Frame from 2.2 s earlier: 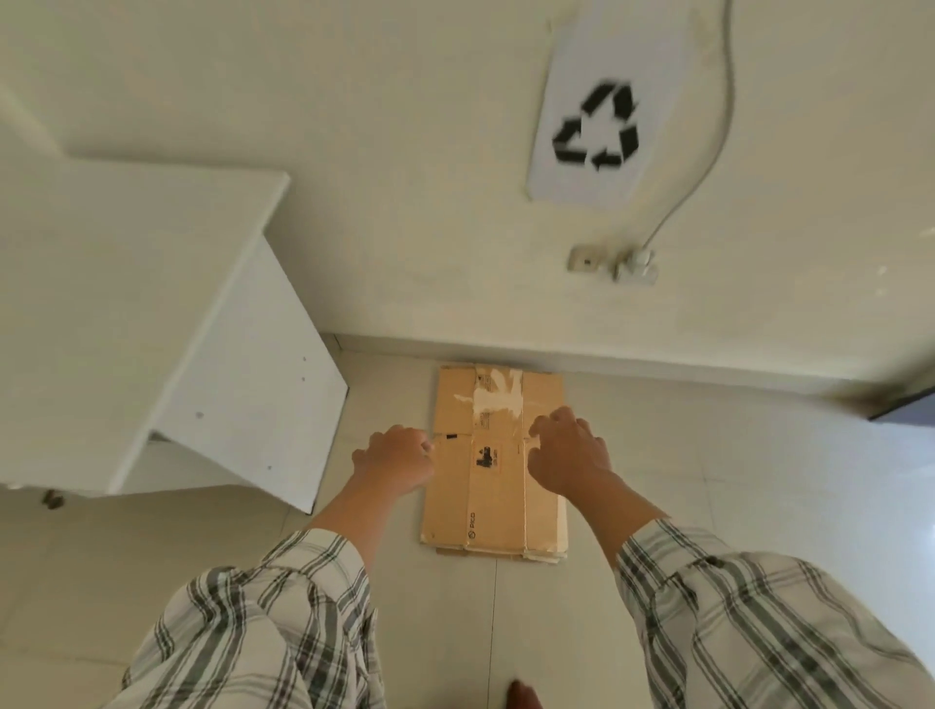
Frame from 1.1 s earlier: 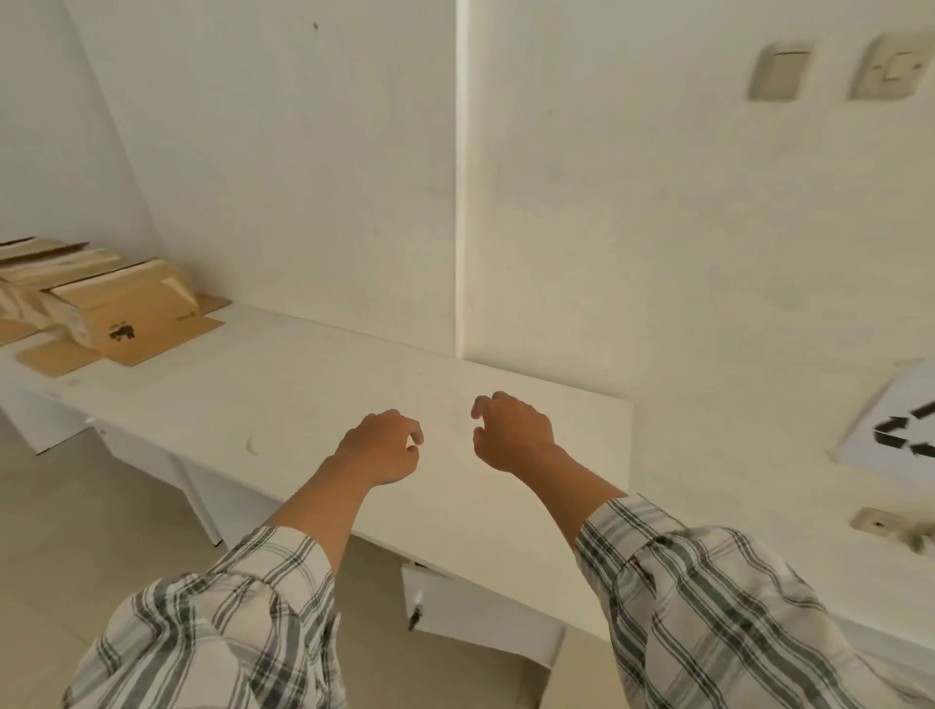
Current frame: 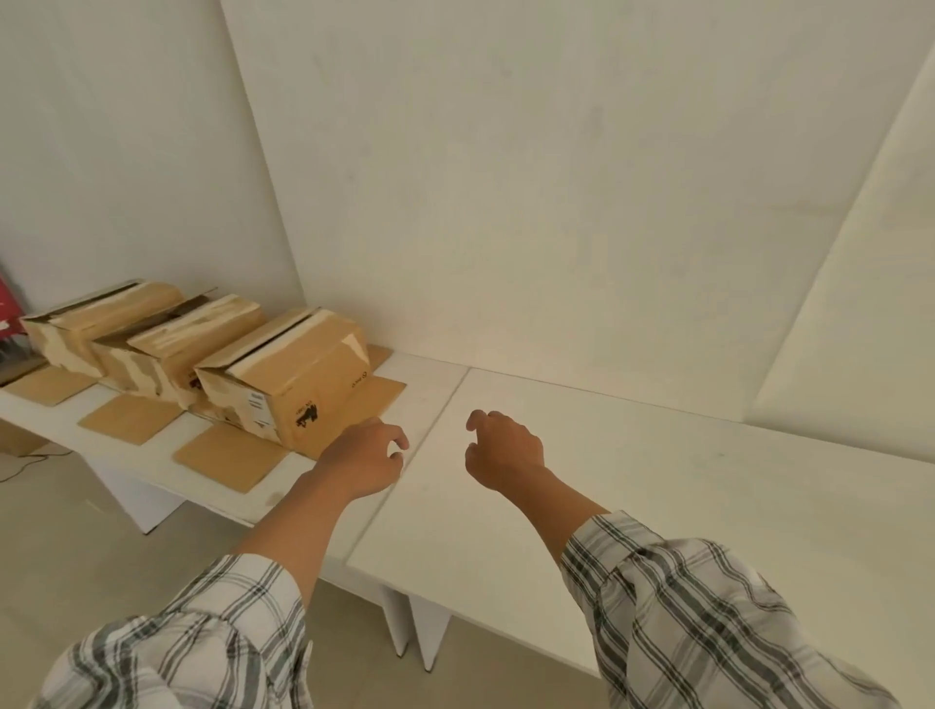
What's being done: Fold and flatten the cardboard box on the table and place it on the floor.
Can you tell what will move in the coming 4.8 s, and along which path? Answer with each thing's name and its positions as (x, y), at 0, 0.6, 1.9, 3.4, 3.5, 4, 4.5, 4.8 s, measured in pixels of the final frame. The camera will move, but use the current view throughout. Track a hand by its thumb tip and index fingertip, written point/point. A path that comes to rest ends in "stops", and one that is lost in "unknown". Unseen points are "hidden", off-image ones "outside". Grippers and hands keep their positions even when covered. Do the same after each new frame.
brown cardboard box: (289, 380) (289, 380) (282, 374) (289, 401) (292, 402) (301, 406) (318, 397) (320, 402)
left hand: (399, 450)/(407, 445) (273, 341)/(285, 338) (230, 318)/(243, 280) (207, 392)/(234, 350) (216, 399)/(231, 349) (243, 349)/(240, 345) (277, 316)/(280, 311) (274, 321)/(275, 312)
right hand: (480, 442)/(472, 428) (328, 349)/(338, 342) (289, 347)/(307, 323) (254, 405)/(298, 379) (260, 412)/(301, 381) (271, 357)/(309, 347) (315, 326)/(338, 304) (319, 336)/(342, 313)

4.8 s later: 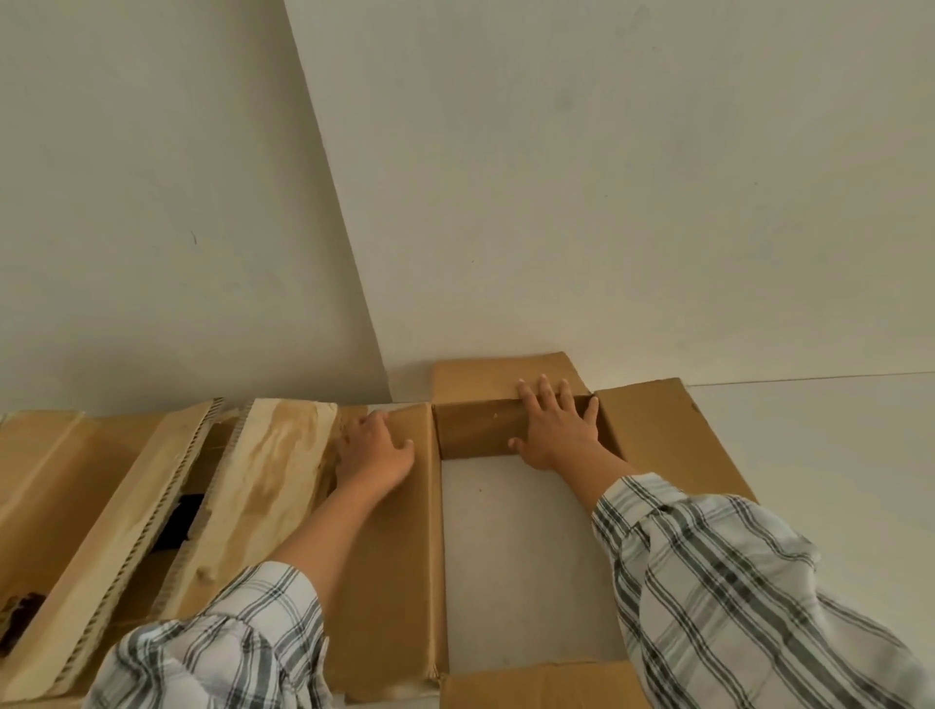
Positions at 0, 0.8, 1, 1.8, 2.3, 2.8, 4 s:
brown cardboard box: (519, 534) (578, 618) (615, 622) (728, 646) (733, 632) (692, 614) (711, 631)
left hand: (409, 438)/(384, 412) (374, 521)/(387, 519) (457, 507)/(466, 499) (743, 557)/(706, 531) (695, 602)/(665, 544) (682, 551)/(649, 493) (696, 702)/(652, 626)
right hand: (509, 436)/(521, 377) (740, 496)/(728, 456) (740, 465)/(724, 442) (769, 473)/(758, 400) (818, 507)/(826, 442) (711, 520)/(717, 480) (786, 702)/(792, 644)

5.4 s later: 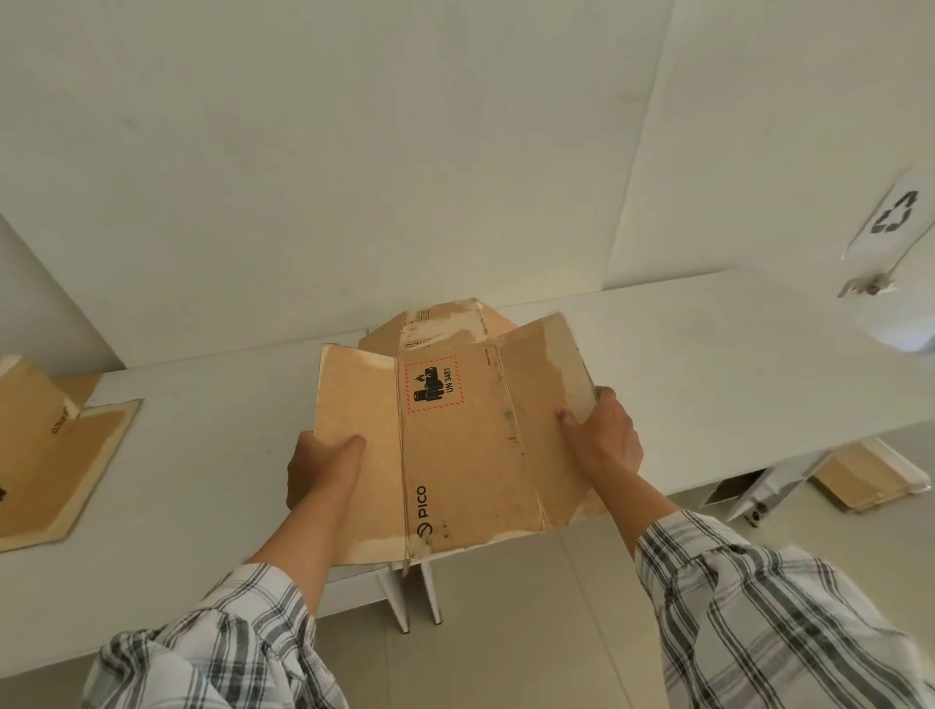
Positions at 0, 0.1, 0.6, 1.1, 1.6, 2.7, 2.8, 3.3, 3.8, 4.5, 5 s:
brown cardboard box: (456, 431) (505, 422) (729, 338) (920, 280) outside outside outside (879, 431) (866, 439) (932, 406) (932, 406)
left hand: (357, 435)/(332, 444) (401, 425)/(375, 434) (616, 329)/(589, 335) (797, 277)/(769, 284) outside/(919, 274) (897, 350)/(887, 355) (879, 371)/(871, 375) (834, 452)/(823, 454) (851, 478)/(833, 457) (919, 435)/(901, 432) outside
right hand: (562, 404)/(597, 390) (610, 395)/(643, 381) (821, 328)/(856, 315) outside outside outside outside (899, 437)/(900, 423) (891, 469)/(869, 450) outside/(919, 417) outside

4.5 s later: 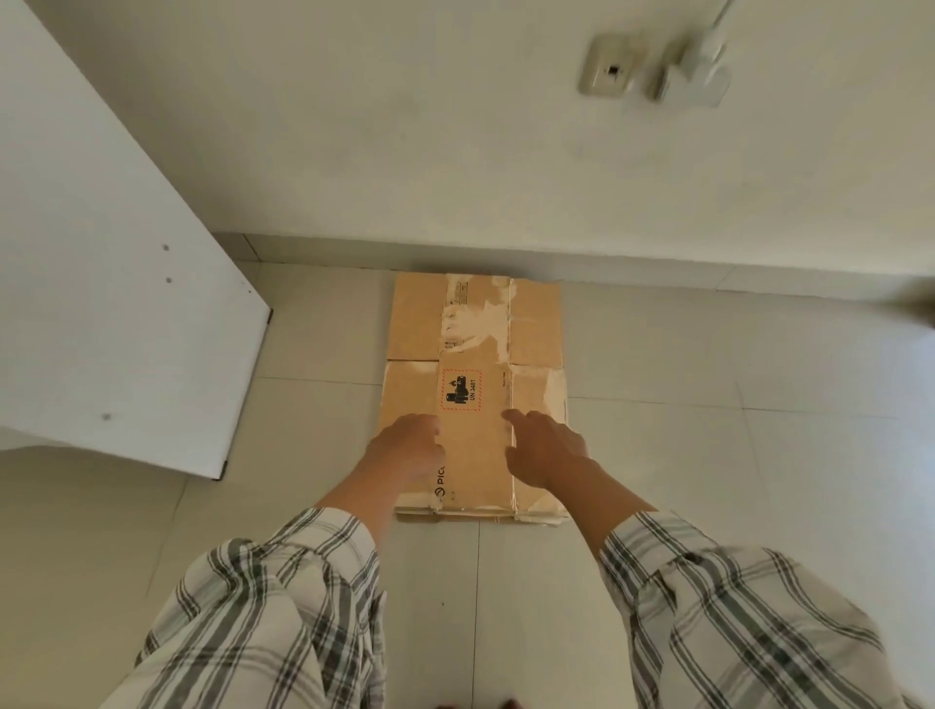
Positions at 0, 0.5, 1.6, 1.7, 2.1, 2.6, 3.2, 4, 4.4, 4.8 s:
left hand: (436, 447)/(441, 426) outside unknown
right hand: (512, 444)/(504, 410) outside unknown

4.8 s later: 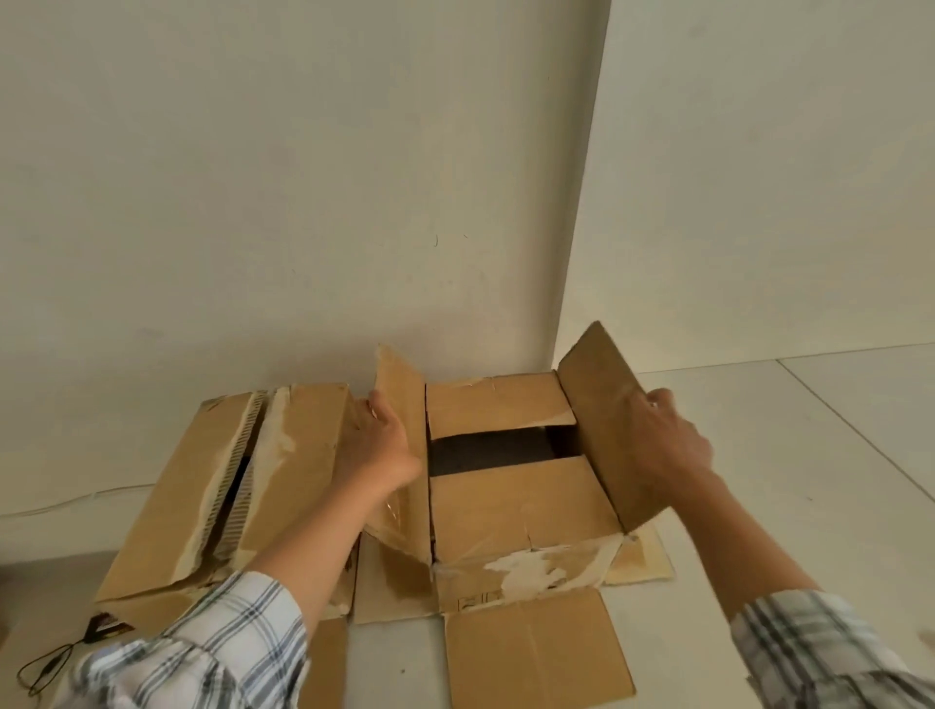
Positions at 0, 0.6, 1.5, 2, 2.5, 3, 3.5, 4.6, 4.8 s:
brown cardboard box with torn flaps: (508, 482) (514, 490) (509, 511) (508, 508) (502, 504) (510, 500) (519, 500) (662, 557) (685, 561)
left hand: (401, 461)/(376, 394) (426, 488)/(422, 489) (481, 586)/(418, 477) (444, 454)/(408, 439) (431, 421)/(427, 400) (410, 432)/(367, 409) (426, 411)/(431, 420) (736, 547)/(697, 487) (722, 537)/(702, 481)
right hand: (634, 436)/(633, 401) (599, 497)/(577, 451) (599, 583)/(586, 486) (505, 462)/(525, 401) (497, 418)/(498, 362) (552, 413)/(570, 369) (661, 426)/(663, 387) (780, 486)/(792, 421) (794, 491)/(781, 440)

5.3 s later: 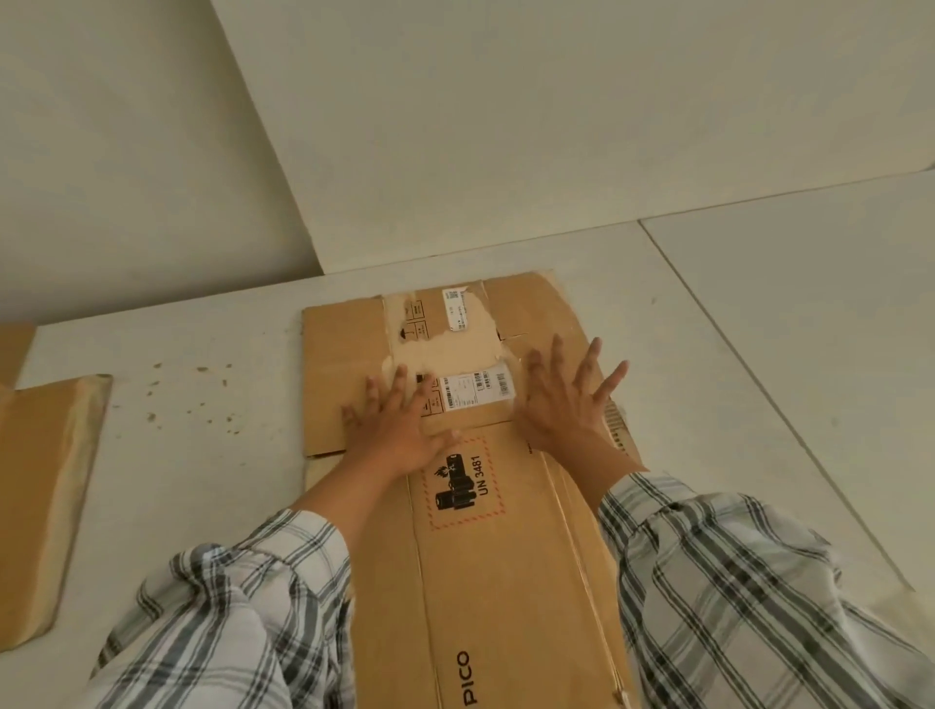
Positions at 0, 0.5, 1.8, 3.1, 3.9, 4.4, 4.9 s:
brown cardboard box with torn flaps: (479, 490) (476, 487) (484, 507) (803, 528) outside outside outside
left hand: (463, 429)/(428, 366) (461, 422)/(422, 351) (467, 628)/(420, 544) (580, 544)/(538, 566) outside outside outside
right hand: (511, 383)/(537, 344) (477, 378)/(510, 331) (559, 593)/(576, 525) outside outside outside outside

